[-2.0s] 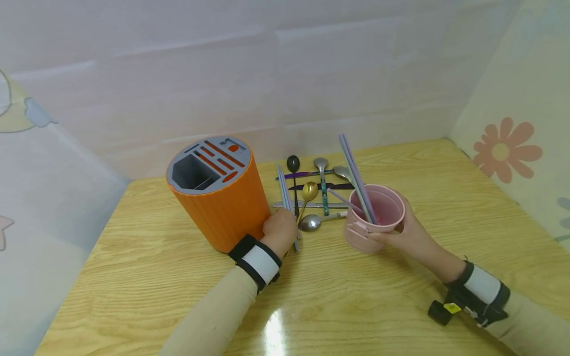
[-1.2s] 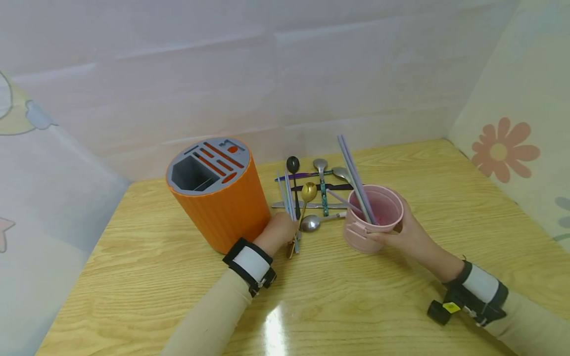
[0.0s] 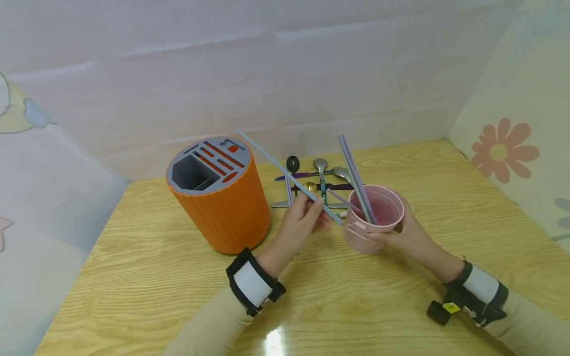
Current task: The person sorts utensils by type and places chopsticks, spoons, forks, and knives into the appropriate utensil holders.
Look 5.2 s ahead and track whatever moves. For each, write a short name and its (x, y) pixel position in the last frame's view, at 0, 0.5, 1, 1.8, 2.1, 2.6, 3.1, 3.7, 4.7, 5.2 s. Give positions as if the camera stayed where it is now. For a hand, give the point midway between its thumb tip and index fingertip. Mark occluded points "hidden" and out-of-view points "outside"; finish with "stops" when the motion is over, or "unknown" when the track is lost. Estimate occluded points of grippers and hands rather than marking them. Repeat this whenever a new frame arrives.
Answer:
light blue straw: (290, 178) (287, 186) (331, 181) hidden hidden hidden hidden hidden hidden hidden
light blue straw: (289, 201) (289, 201) (289, 201) (289, 201) (289, 201) (289, 201) (289, 207) (288, 205) (299, 201) (281, 187)
left hand: (329, 203) (349, 203) (360, 209) (344, 212) (320, 213) (295, 226) (298, 232) (296, 226) (314, 210) (332, 199)

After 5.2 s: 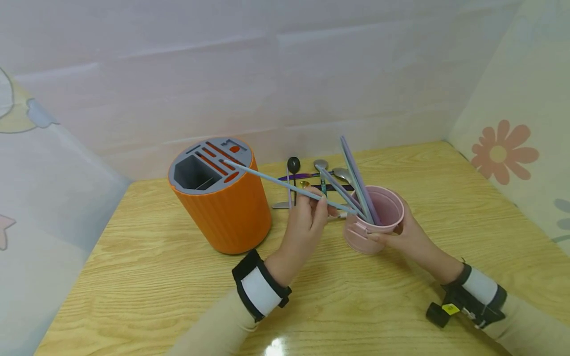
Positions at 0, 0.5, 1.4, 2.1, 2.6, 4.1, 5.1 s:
light blue straw: (285, 185) (317, 188) hidden hidden hidden hidden hidden
purple straw: (290, 201) (290, 201) (290, 201) (290, 201) (291, 204) (283, 192) (281, 178)
left hand: (333, 199) (349, 201) (344, 219) (296, 223) (294, 225) (296, 227) (338, 202)

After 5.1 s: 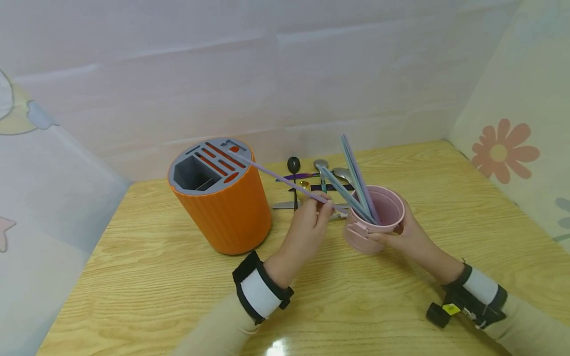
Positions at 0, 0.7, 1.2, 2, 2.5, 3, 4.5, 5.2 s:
purple straw: (281, 178) (335, 179) (346, 194) stops
gold spoon: (303, 187) (303, 187) (303, 187) (303, 187) (303, 187) (303, 187) (303, 187) (296, 218)
left hand: (338, 202) (364, 212) (349, 216) (302, 218) (256, 215) (201, 203) (201, 196) (199, 194)
right hand: (383, 213) (382, 213) (381, 213) (380, 213) (393, 209) (406, 206) (311, 225) (303, 216)

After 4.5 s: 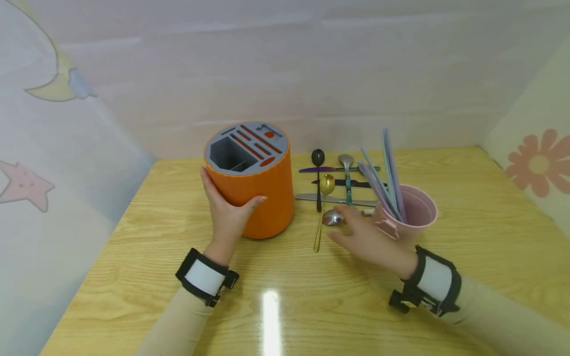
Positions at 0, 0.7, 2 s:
right hand: (338, 219) (328, 210) (328, 208)

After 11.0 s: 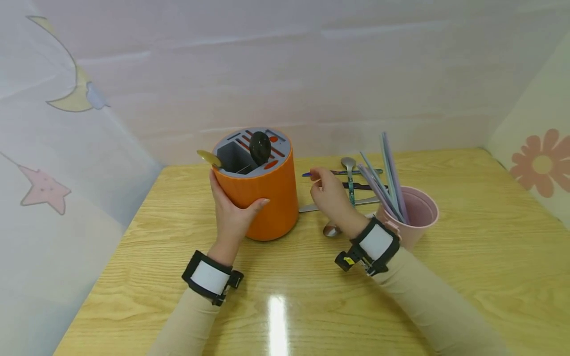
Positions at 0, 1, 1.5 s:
steel spoon with white patterned handle: (336, 228) (350, 223) (348, 219)

